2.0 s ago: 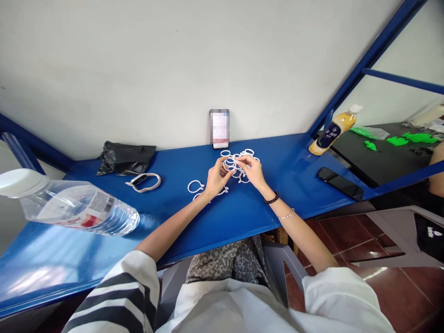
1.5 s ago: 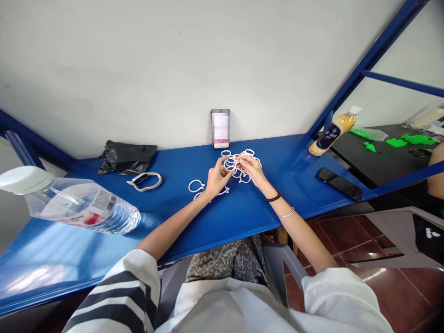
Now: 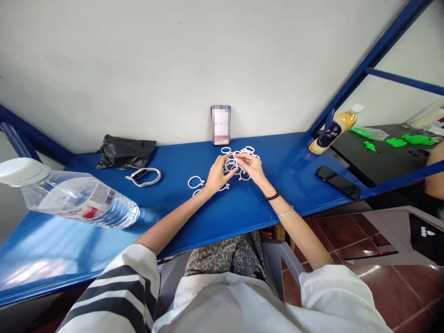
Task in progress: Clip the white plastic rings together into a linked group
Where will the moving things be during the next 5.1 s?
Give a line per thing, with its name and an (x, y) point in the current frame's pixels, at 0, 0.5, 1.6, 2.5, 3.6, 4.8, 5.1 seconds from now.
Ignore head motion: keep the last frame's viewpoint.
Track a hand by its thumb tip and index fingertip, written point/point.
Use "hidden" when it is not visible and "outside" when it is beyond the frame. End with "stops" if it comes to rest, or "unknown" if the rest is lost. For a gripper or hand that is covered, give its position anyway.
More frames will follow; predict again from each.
white plastic ring: (230, 164) (230, 165) (229, 164) (227, 165) (229, 166) (210, 178) (208, 178)
left hand: (237, 169)/(232, 156) (237, 169)/(235, 159) (230, 170)/(233, 160) (232, 168)/(228, 157) (236, 168)/(233, 159) (219, 183)/(215, 182) (221, 169)/(218, 171)

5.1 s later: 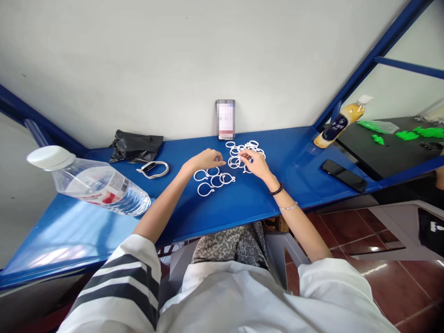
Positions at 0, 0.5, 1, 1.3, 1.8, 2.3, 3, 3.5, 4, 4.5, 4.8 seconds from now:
left hand: (225, 163)/(223, 164) (232, 160)/(239, 159) (232, 157)/(238, 153) (237, 157)/(239, 158) (238, 159)/(237, 159) (234, 154)/(233, 155) (233, 155)/(232, 153) (230, 155)/(230, 157) stops

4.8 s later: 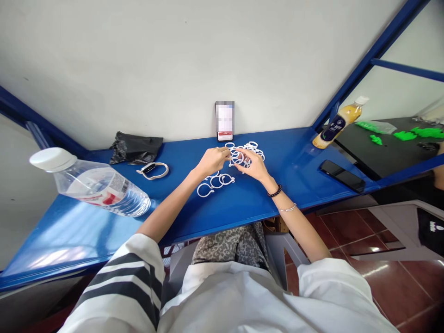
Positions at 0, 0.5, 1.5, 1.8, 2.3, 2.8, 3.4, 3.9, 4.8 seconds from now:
white plastic ring: (237, 156) (236, 158) (236, 160) (235, 161) (235, 163) (236, 165) (234, 166) (233, 167) (233, 162)
left hand: (228, 156)/(227, 160) (229, 158)/(228, 161) (232, 157)/(234, 152) (232, 156)/(232, 154) (234, 159)/(234, 161) (241, 166)/(236, 171) (238, 168)/(233, 172) (236, 170)/(230, 174) (235, 161)/(236, 160)
right hand: (235, 163)/(233, 150) (239, 157)/(236, 155) (241, 154)/(236, 161) (238, 159)/(234, 162) (237, 160)/(234, 167) (240, 162)/(239, 168) (235, 168)/(236, 170) (232, 171)/(234, 172) (235, 162)/(237, 163)

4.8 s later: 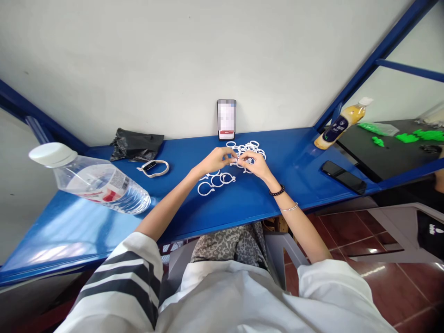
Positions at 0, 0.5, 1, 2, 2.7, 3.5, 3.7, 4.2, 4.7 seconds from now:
white plastic ring: (234, 161) (236, 160) (238, 159) (240, 162) (240, 161) (239, 163) (239, 164) (240, 164) (242, 173)
left hand: (236, 160)/(237, 160) (237, 161)/(230, 164) (234, 159)/(230, 162) (232, 159)/(231, 162) (230, 158)/(230, 163) (232, 158)/(233, 159) (233, 159)/(233, 160) (234, 161)/(235, 159) (220, 169)/(223, 165)
right hand: (236, 161)/(238, 162) (236, 160)/(237, 162) (235, 162)/(233, 151) (233, 166)/(233, 158) (232, 166)/(233, 156) (239, 158)/(234, 157) (239, 158)/(235, 158) (240, 158)/(237, 159) (245, 168)/(243, 170)

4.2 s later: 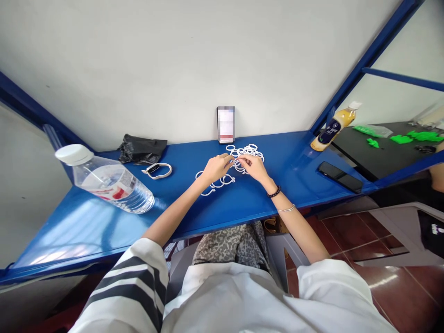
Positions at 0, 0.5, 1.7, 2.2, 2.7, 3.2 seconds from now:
white plastic ring: (239, 166) (241, 174) (242, 187) (244, 185) (242, 188) (243, 189)
left hand: (233, 162)/(234, 160) (220, 170)/(222, 167) (232, 185)/(232, 179) (246, 184)/(245, 177) (238, 184)/(240, 183) (238, 185)/(242, 184)
right hand: (239, 160)/(236, 161) (244, 169)/(242, 171) (243, 184)/(243, 185) (244, 184)/(247, 187) (245, 185)/(244, 184) (244, 186)/(240, 183)

